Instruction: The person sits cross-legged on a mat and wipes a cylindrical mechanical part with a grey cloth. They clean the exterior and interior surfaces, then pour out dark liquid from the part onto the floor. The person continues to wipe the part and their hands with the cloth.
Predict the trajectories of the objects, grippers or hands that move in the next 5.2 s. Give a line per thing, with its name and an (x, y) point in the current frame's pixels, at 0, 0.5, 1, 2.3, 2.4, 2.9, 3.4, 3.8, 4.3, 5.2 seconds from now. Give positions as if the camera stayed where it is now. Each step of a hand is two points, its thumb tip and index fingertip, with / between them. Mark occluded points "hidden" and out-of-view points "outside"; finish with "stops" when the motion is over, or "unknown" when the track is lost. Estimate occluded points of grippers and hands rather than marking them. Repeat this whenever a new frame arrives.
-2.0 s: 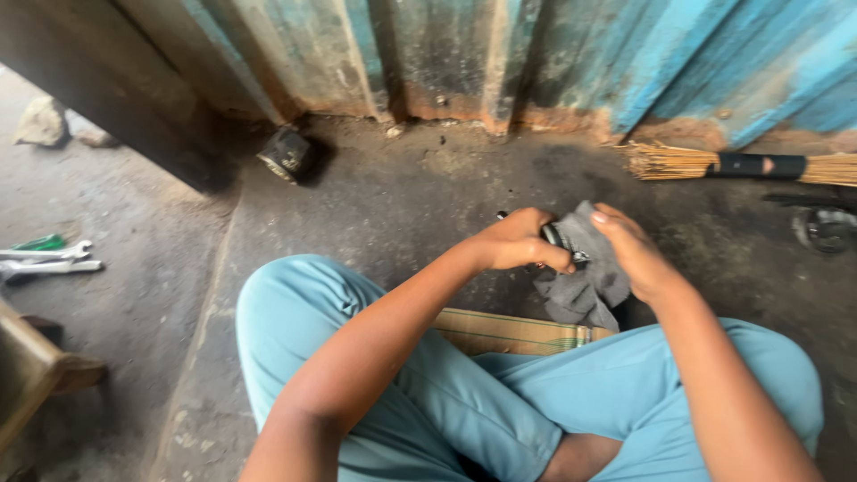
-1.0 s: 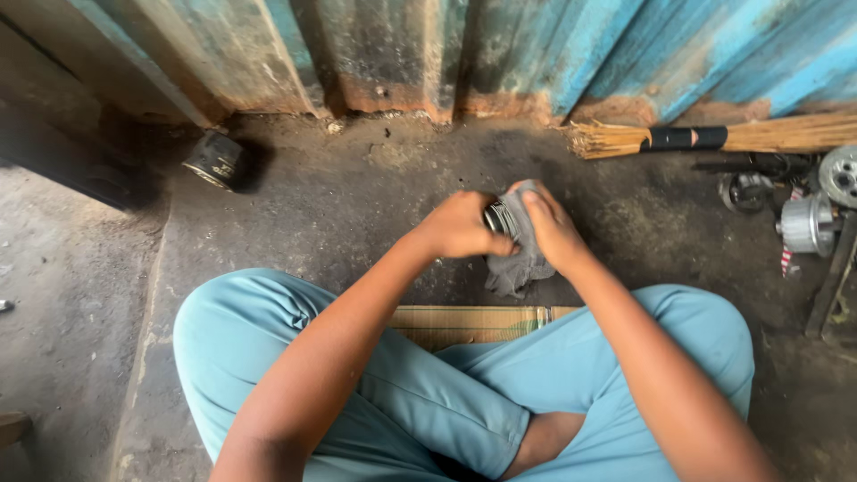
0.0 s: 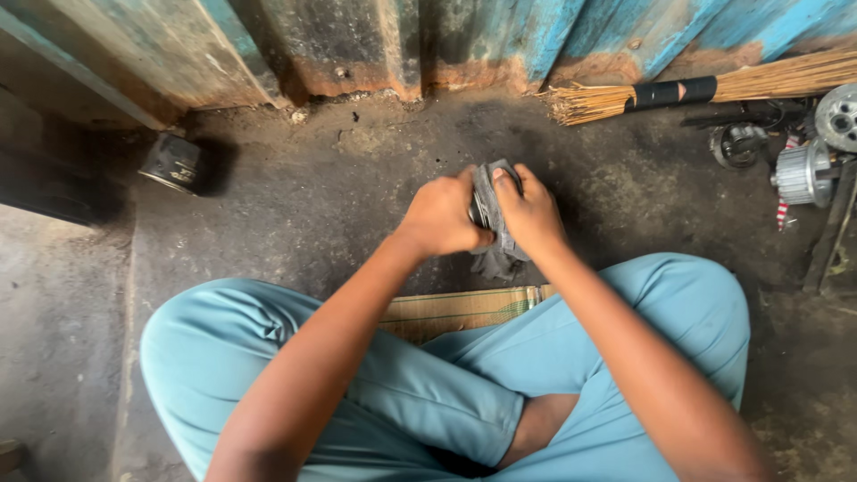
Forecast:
black cylindrical oil filter: (481, 206) (485, 195) (489, 179) (475, 153) (475, 155) (477, 175) (498, 168) (528, 171) (545, 174) (572, 164)
grey cloth: (499, 228) (508, 221) (516, 212) (523, 184) (516, 186) (493, 158) (517, 132) (482, 196) (493, 202) (492, 203)
left hand: (483, 238)/(470, 181) (485, 226)/(469, 178) (499, 220)/(494, 161) (498, 195)/(477, 137) (488, 198)/(473, 136) (500, 201)/(472, 163) (525, 196)/(479, 135) (383, 109)/(441, 100) (360, 105)/(443, 95) (471, 166)/(480, 190)
right hand: (498, 174)/(501, 178) (510, 153)/(493, 167) (528, 152)/(514, 155) (539, 151)/(525, 144) (533, 157)/(520, 148) (512, 174)/(494, 178) (523, 164)/(499, 155) (547, 162)/(519, 151) (570, 156)/(549, 146) (597, 146)/(562, 135)

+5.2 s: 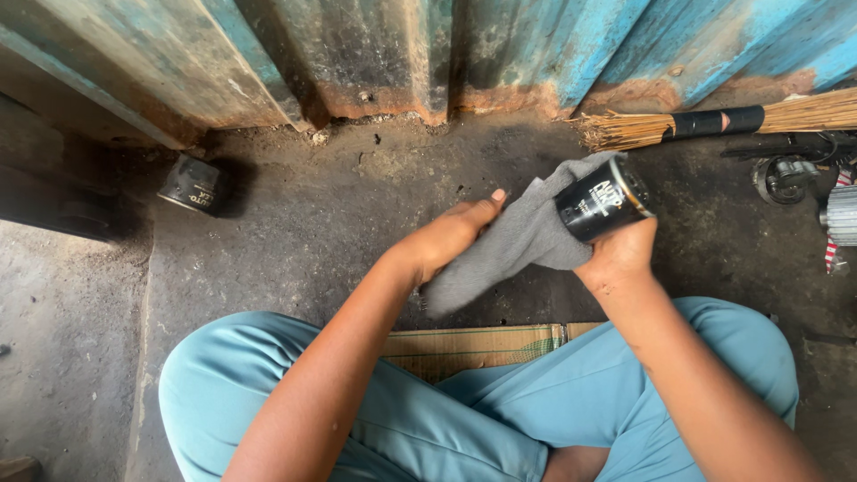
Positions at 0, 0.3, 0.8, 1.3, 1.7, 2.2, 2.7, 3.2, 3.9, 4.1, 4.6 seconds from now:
black cylindrical oil filter: (603, 199) (627, 180) (627, 188) (605, 220) (583, 239) (534, 175) (432, 156) (422, 192) (428, 199) (426, 222) (424, 214)
grey cloth: (516, 237) (520, 203) (543, 220) (574, 192) (558, 187) (594, 177) (756, 181) (713, 193) (710, 193) (708, 192) (699, 193)
left hand: (495, 199)/(503, 223) (453, 188)/(483, 159) (492, 206)/(491, 194) (557, 270)/(552, 199) (564, 263)/(566, 185) (548, 219)/(527, 163) (447, 158)/(411, 153) (445, 209)/(399, 189) (448, 212)/(403, 207) (446, 224)/(402, 214) (435, 197)/(411, 220)
right hand: (631, 182)/(593, 168) (654, 165)/(620, 149) (658, 172)/(632, 152) (657, 191)/(627, 172) (632, 204)/(609, 184) (629, 158)/(621, 162) (835, 152)/(782, 162) (804, 149)/(786, 159) (800, 155)/(786, 151) (799, 154)/(785, 150) (790, 156)/(780, 152)

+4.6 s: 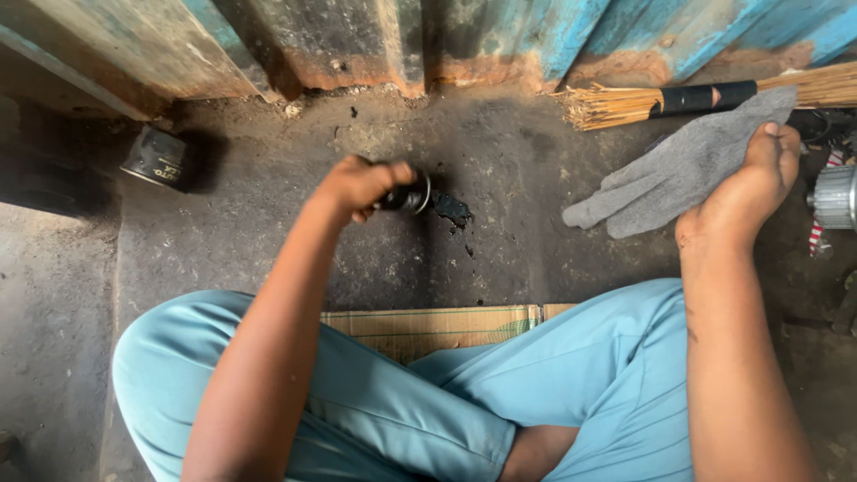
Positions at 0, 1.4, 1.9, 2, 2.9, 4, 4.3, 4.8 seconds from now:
black cylindrical oil filter: (402, 190) (382, 181) (391, 180) (407, 170) (413, 172) (443, 189) (459, 198) (428, 139)
grey cloth: (679, 167) (651, 168) (649, 166) (645, 169) (637, 172) (623, 169) (618, 168) (599, 178)
left hand: (413, 172)/(390, 197) (385, 154)/(361, 172) (415, 178)/(365, 162) (416, 161)/(382, 165) (410, 149)/(402, 148) (421, 133)/(483, 176) (438, 140)/(500, 170) (394, 110)/(423, 136)
right hand: (771, 127)/(760, 123) (726, 111)/(712, 110) (711, 121)/(701, 126) (708, 123)/(698, 128) (693, 126)/(682, 132) (657, 124)/(648, 130) (653, 126)/(645, 129) (623, 139)/(615, 136)

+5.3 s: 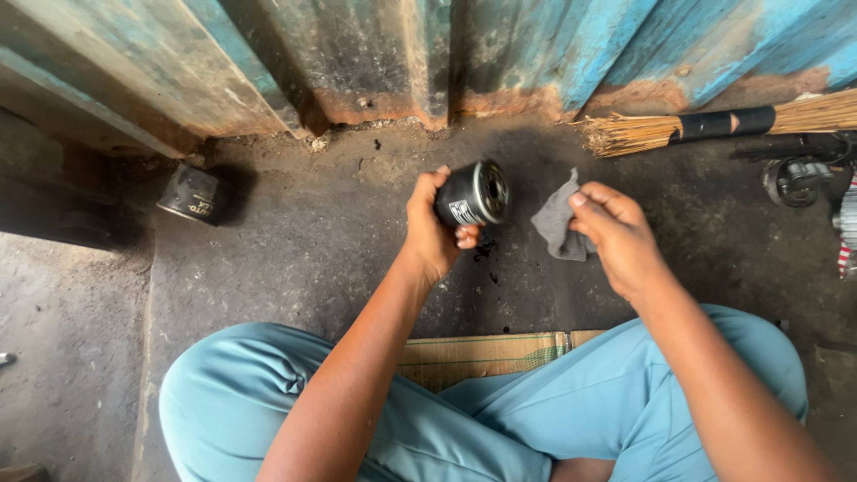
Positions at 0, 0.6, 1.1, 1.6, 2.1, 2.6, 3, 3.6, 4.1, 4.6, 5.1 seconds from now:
black cylindrical oil filter: (471, 195) (491, 212) (501, 224) (523, 210) (537, 213) (521, 205) (513, 196) (528, 190) (534, 208) (561, 232) (653, 188)
grey cloth: (562, 222) (556, 206) (542, 202) (607, 167) (586, 179) (554, 187) (572, 210) (599, 193) (562, 221) (585, 280) (611, 263)
left hand: (443, 169)/(475, 194) (466, 180)/(486, 208) (493, 188)/(498, 203) (525, 227)/(510, 195) (539, 250)/(542, 182) (540, 231)/(520, 169) (531, 223)/(512, 162) (524, 208)/(512, 162) (536, 209)/(534, 184) (578, 269)/(564, 196) (472, 166)/(533, 168)
right hand: (575, 200)/(565, 201) (580, 202)/(565, 201) (560, 213)/(545, 204) (671, 174)/(652, 165) (625, 184)/(604, 167) (582, 202)/(561, 191) (639, 192)/(627, 186) (647, 191)/(645, 177) (573, 215)/(568, 173) (613, 197)/(581, 191) (705, 183)/(617, 193)

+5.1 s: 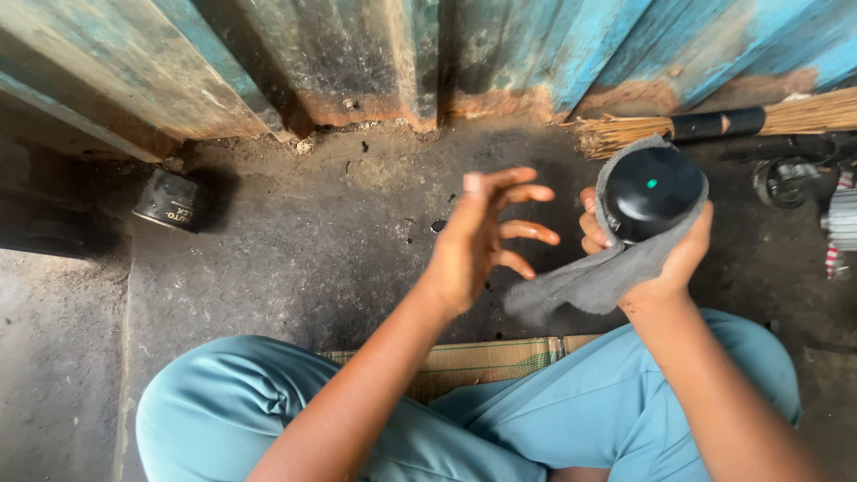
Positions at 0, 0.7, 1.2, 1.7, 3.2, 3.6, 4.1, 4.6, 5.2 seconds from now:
black cylindrical oil filter: (652, 194) (690, 182) (642, 191) (700, 153) (722, 143) (697, 158) (638, 169) (581, 167) (504, 177)
grey cloth: (611, 272) (620, 264) (565, 260) (629, 216) (655, 227) (647, 245) (607, 255) (554, 248) (525, 194)
left hand: (467, 178)/(529, 176) (566, 267)/(551, 294) (509, 241)/(513, 191) (542, 213)/(531, 156) (574, 262)/(588, 233) (553, 233)/(550, 193) (551, 228)/(539, 247) (527, 219)/(533, 188) (531, 211)/(469, 147)
right hand: (706, 190)/(615, 200) (733, 173)/(657, 172) (700, 178)/(614, 186) (747, 163)/(669, 144) (762, 161)/(694, 125) (741, 171)/(662, 147) (715, 168)/(645, 142) (641, 168)/(610, 138) (547, 222)/(534, 175)

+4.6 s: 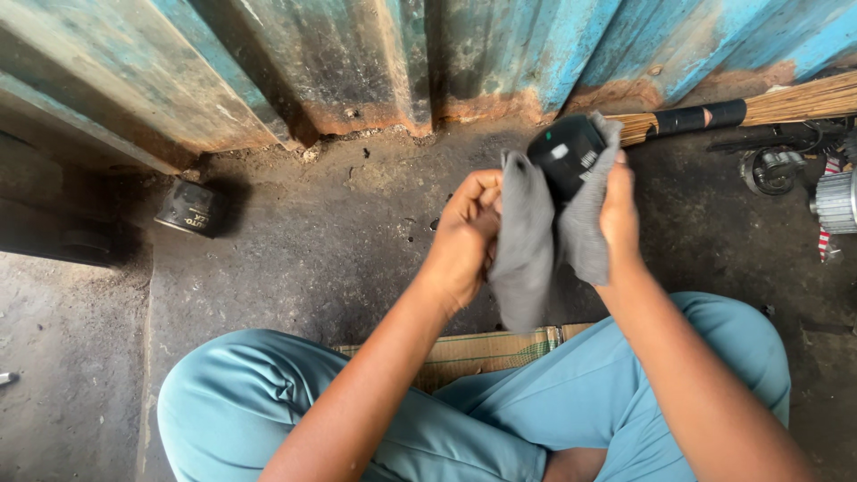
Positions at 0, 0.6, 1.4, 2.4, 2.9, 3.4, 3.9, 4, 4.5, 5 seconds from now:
black cylindrical oil filter: (566, 158) (491, 167) (444, 148) (437, 143) (423, 135) (484, 176) (510, 170) (508, 177) (530, 173) (513, 178)
grey cloth: (542, 234) (511, 181) (491, 176) (482, 177) (474, 167) (484, 214) (474, 210) (470, 207) (481, 212) (524, 225)
left hand: (515, 206)/(520, 177) (517, 196)/(459, 141) (463, 162)/(426, 135) (445, 154)/(426, 131) (431, 151)/(413, 126) (491, 188)/(457, 151) (444, 167)/(453, 144) (435, 178)/(454, 144) (450, 192)/(477, 158) (520, 225)/(485, 161)
right hand: (621, 156)/(592, 130) (531, 205)/(518, 163) (641, 320)/(581, 252) (649, 307)/(620, 247) (624, 269)/(613, 212) (497, 190)/(505, 161) (534, 179)/(519, 159) (529, 191)/(519, 163) (546, 192)/(533, 157) (533, 197)/(532, 166)

